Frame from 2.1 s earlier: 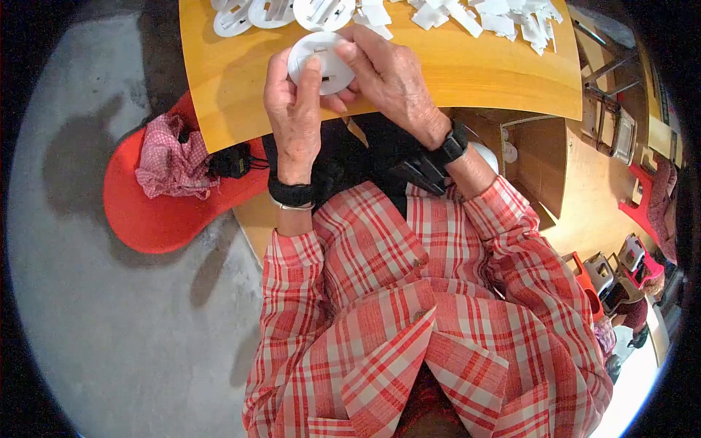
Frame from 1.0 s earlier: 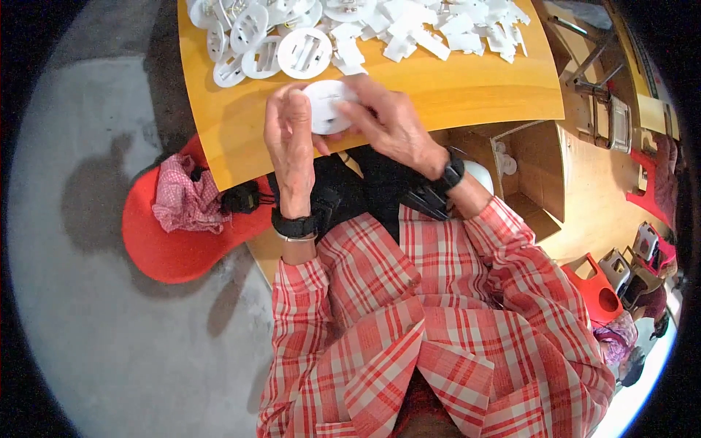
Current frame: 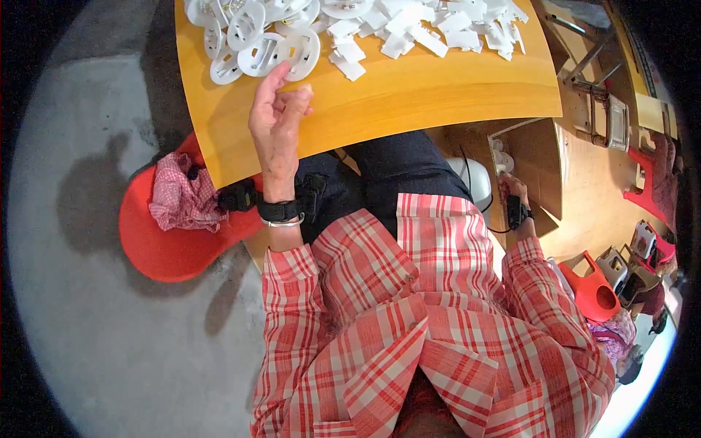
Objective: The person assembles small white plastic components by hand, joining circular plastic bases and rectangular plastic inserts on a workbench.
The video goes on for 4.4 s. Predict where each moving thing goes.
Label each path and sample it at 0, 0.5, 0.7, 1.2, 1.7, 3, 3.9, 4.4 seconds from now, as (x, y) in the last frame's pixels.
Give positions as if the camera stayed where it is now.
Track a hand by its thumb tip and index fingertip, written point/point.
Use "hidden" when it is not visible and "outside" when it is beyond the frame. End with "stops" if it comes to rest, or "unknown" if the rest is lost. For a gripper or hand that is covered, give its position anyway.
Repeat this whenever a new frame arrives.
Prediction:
round white plastic base: (298, 53) (311, 61) (317, 62) (319, 75) (301, 87) (295, 76) (284, 74) (287, 69)
rectangular white plastic insert: (349, 67) (349, 67) (349, 67) (353, 64) (357, 61) (357, 63) (360, 105) (366, 106)
left hand: (303, 87)/(288, 66) (309, 95)/(294, 72) (318, 95)/(299, 71) (307, 95)/(272, 67) (294, 92)/(278, 68) (295, 93)/(274, 67) (282, 93)/(257, 70) (276, 94)/(258, 64)
right hand: (504, 173)/(499, 183) (553, 121)/(555, 116) (447, 86)/(443, 70) (337, 83)/(345, 83) (358, 67)/(375, 53) (381, 67)/(373, 45) (377, 103)/(366, 86) (386, 101)/(358, 95)

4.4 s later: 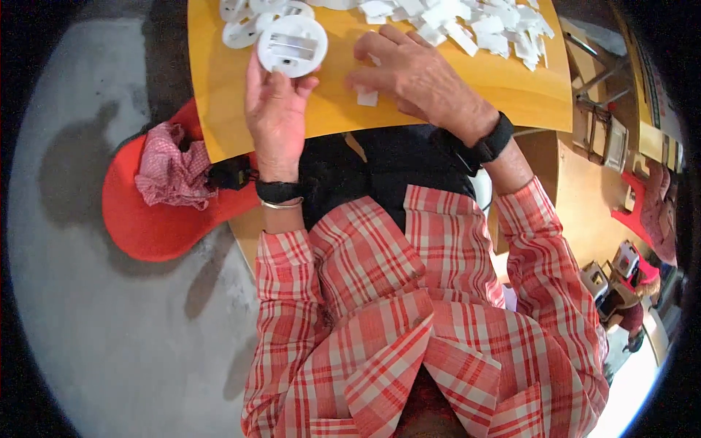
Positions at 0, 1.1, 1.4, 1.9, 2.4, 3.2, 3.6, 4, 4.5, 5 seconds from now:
round white plastic base: (292, 46) (316, 46) (316, 46) (314, 47) (321, 49) (311, 61) (314, 64) stops
rectangular white plastic insert: (367, 91) (316, 44) (317, 44) (315, 46) (322, 48) (311, 60) stops
left hand: (278, 70)/(263, 39) (312, 69)/(290, 33) (314, 68)/(290, 32) (312, 69)/(287, 32) (314, 69)/(293, 33) (292, 58)/(301, 43) (299, 63)/(302, 51) (296, 60)/(304, 49) (304, 65)/(300, 52) (308, 61)/(297, 50)
right hand: (387, 88)/(361, 79) (328, 31)/(345, 26) (329, 30)/(343, 23) (333, 35)/(343, 25) (335, 39)/(345, 24) (327, 64)/(336, 48) (320, 66)/(331, 45) (320, 66)/(321, 42) (319, 75)/(315, 56) (320, 75)/(326, 44)

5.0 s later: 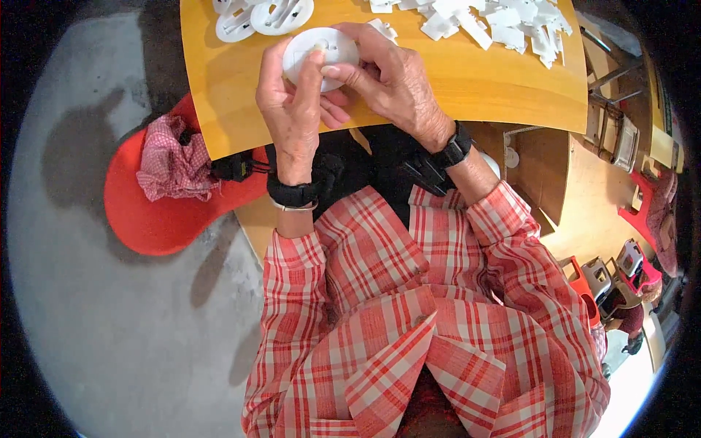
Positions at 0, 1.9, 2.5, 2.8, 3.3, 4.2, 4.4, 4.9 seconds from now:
round white plastic base: (320, 59) (539, 167) hidden hidden hidden hidden hidden hidden
round white plastic base: (282, 13) (288, 19) (312, 37) (344, 46) (348, 49) (313, 65) (305, 61) (327, 65)
left hand: (319, 54)/(306, 41) (304, 29)/(300, 36) (299, 64)/(294, 63) (313, 81)/(318, 68) (309, 72)/(299, 59) (242, 75)/(294, 42) (238, 70)/(300, 40) (329, 103)/(294, 32)
right hand: (332, 69)/(338, 35) (544, 179)/(543, 184) (556, 162)/(553, 163) (485, 85)/(468, 86) (371, 54)/(362, 76) (346, 107)/(329, 67) (338, 111)/(334, 72) (344, 80)/(358, 69)

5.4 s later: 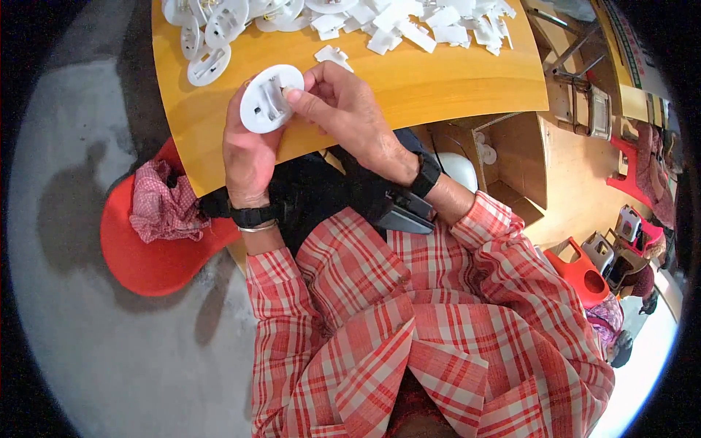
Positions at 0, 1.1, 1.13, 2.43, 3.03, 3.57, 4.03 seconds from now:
round white plastic base: (272, 99) (256, 88) (254, 88) (283, 76) (279, 73) (283, 74) (284, 73)
rectangular white plastic insert: (333, 58) (345, 81) (344, 88) (276, 79) (269, 82) (285, 76) (283, 78)
left hand: (243, 137)/(250, 78) (210, 112)/(244, 78) (209, 113)/(242, 78) (241, 96)/(263, 60) stops
right hand: (288, 97)/(302, 95) (368, 92)/(355, 73) (367, 101)/(356, 81) (293, 72)/(280, 56) (302, 71)/(288, 49) (312, 58)/(322, 43) (308, 58)/(314, 42)

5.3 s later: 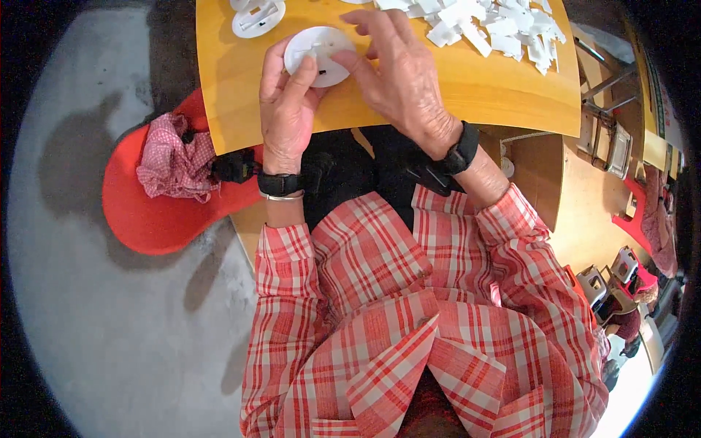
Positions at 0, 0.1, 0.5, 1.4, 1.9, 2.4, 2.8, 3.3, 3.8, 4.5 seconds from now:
round white plastic base: (320, 57) (322, 58) (312, 60) (306, 64) (303, 67) (300, 69) (297, 71) (317, 72) (555, 148) hidden
round white plastic base: (259, 18) (259, 18) (259, 18) (259, 18) (259, 18) (259, 18) (259, 18) (259, 18) (236, 39) (288, 57)
rectangular white plastic insert: (321, 56) (323, 57) (312, 59) (307, 63) (303, 66) (301, 68) (308, 69) (317, 69) hidden hidden
left hand: (308, 60)/(301, 36) (309, 60)/(301, 37) (305, 65)/(302, 42) (299, 65)/(300, 51) (299, 71)/(291, 55) (295, 63)/(294, 57) (288, 60)/(289, 56) (282, 63)/(280, 56) (228, 50)/(219, 55) (256, 75)/(254, 77)
right hand: (345, 54)/(347, 33) (341, 54)/(351, 38) (315, 51)/(333, 45) (322, 44)/(328, 49) (302, 57)/(317, 52) (307, 60)/(316, 54) (306, 73)/(313, 61) (337, 73)/(341, 58) (552, 155)/(547, 153) (550, 151)/(548, 150)

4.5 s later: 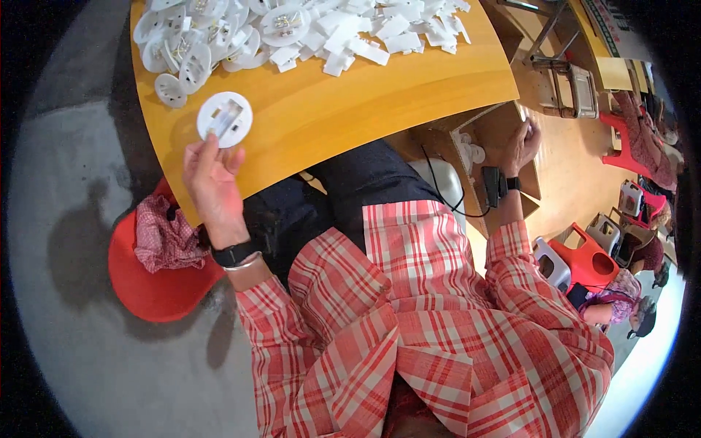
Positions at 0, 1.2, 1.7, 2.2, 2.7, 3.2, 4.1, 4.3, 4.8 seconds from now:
round white plastic base: (225, 118) (245, 118) (256, 114) (254, 114) (253, 113) (253, 114) (253, 118) (249, 121) (249, 122)
rectangular white plastic insert: hidden hidden (271, 103) (257, 113) stops
left hand: (208, 141)/(208, 144) (249, 133)/(236, 109) (273, 134)/(240, 102) (274, 132)/(241, 100) (273, 132)/(241, 100) (273, 130)/(242, 100) (268, 133)/(242, 103) (264, 133)/(237, 105) (253, 126)/(237, 110)
right hand: (522, 120)/(520, 120) (346, 33)/(340, 21) (292, 90)/(277, 73) (266, 96)/(261, 87) (264, 92)/(260, 82) (267, 95)/(265, 85) (271, 108)/(266, 93) (291, 111)/(257, 103) (262, 110)/(265, 88)

